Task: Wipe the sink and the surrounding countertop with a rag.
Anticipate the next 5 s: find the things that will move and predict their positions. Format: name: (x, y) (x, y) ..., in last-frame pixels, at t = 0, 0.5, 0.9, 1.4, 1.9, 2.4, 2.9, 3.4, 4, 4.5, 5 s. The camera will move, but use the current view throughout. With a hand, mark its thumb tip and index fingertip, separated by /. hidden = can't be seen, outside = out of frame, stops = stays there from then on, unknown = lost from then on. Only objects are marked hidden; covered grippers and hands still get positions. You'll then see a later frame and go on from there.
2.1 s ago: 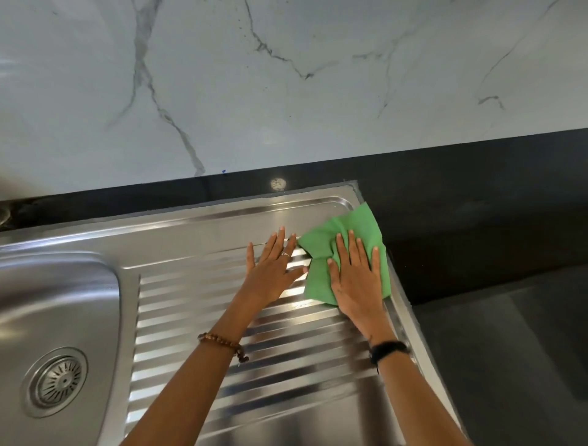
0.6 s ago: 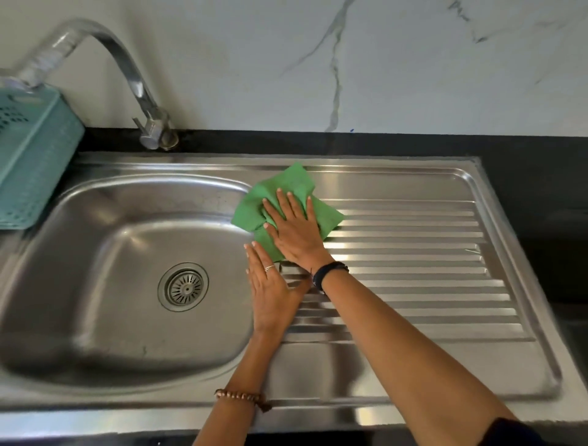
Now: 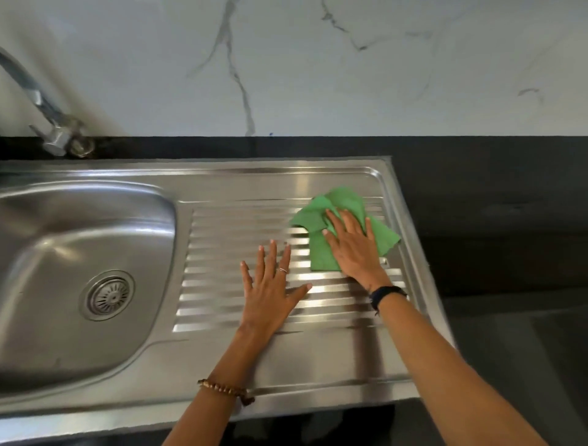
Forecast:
green cleaning cloth: (343, 230) (374, 249) (317, 241) (199, 250) (350, 247) (375, 263) (303, 261) (197, 274) (379, 275) (374, 283) (195, 285)
left hand: (310, 280)/(285, 240) (316, 293)/(293, 245) (253, 304)/(214, 254) (217, 312)/(153, 278) (342, 319)/(310, 261) (348, 324)/(314, 265) (245, 321)/(194, 272) (233, 333)/(154, 291) (343, 352)/(314, 299) (284, 360)/(240, 298) (216, 369)/(148, 315)
right hand: (328, 230)/(330, 208) (362, 250)/(370, 227) (297, 239)/(305, 218) (180, 264)/(176, 240) (339, 249)/(338, 227) (362, 263)/(370, 239) (282, 262)/(292, 239) (181, 295)/(175, 267) (367, 279)/(373, 250) (353, 281)/(366, 259) (166, 308)/(170, 276)

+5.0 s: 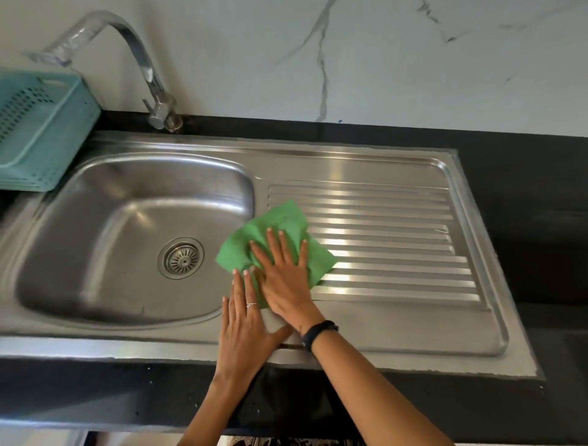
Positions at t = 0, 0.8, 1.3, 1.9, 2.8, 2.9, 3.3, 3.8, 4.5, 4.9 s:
green cleaning cloth: (276, 252) (453, 290) (405, 283) (287, 283) (397, 305) (352, 298) (327, 313) (285, 327) (199, 340) (54, 354)
left hand: (300, 324)/(246, 270) (385, 337)/(365, 287) (314, 342)/(268, 279) (290, 342)/(242, 288) (340, 351)/(292, 283) (311, 352)/(254, 285) (265, 350)/(213, 298) (214, 343)/(195, 303) (79, 334)/(91, 312) (2, 343)/(22, 314)
right hand: (252, 268)/(254, 242) (439, 292)/(451, 264) (383, 282)/(394, 254) (273, 308)/(268, 275) (378, 327)/(371, 295) (334, 324)/(321, 294) (323, 336)/(300, 318) (272, 361)/(252, 335) (195, 366)/(176, 335) (56, 358)/(40, 332)

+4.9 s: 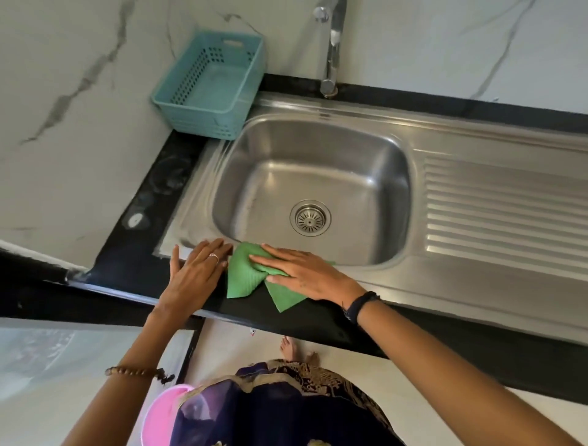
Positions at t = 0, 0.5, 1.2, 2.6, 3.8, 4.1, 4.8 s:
green cleaning cloth: (265, 273) (273, 270) (211, 233) (289, 256) (389, 216) (393, 206) (310, 146)
left hand: (221, 258)/(229, 238) (207, 240)/(200, 210) (219, 169)/(217, 150) (240, 216)/(244, 191) (366, 270)/(359, 268) (389, 268)/(380, 265) (316, 199)/(316, 171)
right hand: (269, 276)/(252, 253) (268, 274)/(253, 251) (210, 232)/(215, 210) (288, 245)/(295, 254) (393, 226)/(396, 226) (396, 219)/(400, 217) (330, 153)/(308, 152)

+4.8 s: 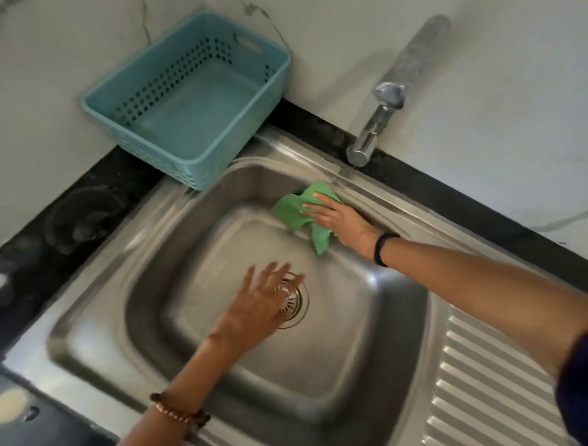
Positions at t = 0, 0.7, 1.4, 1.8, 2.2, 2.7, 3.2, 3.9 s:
green cleaning cloth: (311, 212) (171, 320) (265, 279) (290, 302) (245, 295) (232, 298) (261, 313) (228, 243)
left hand: (291, 308)/(304, 267) (160, 258)/(184, 234) (202, 257)/(224, 255) (265, 279)/(287, 283) (226, 276)/(249, 263) (198, 257)/(232, 223) (269, 278)/(275, 246) (209, 248)/(242, 194)
right hand: (332, 231)/(305, 218) (199, 290)/(188, 302) (287, 285)/(282, 259) (392, 324)/(318, 281) (292, 311)/(286, 300) (266, 300)/(256, 277) (276, 293)/(272, 270) (234, 269)/(256, 198)

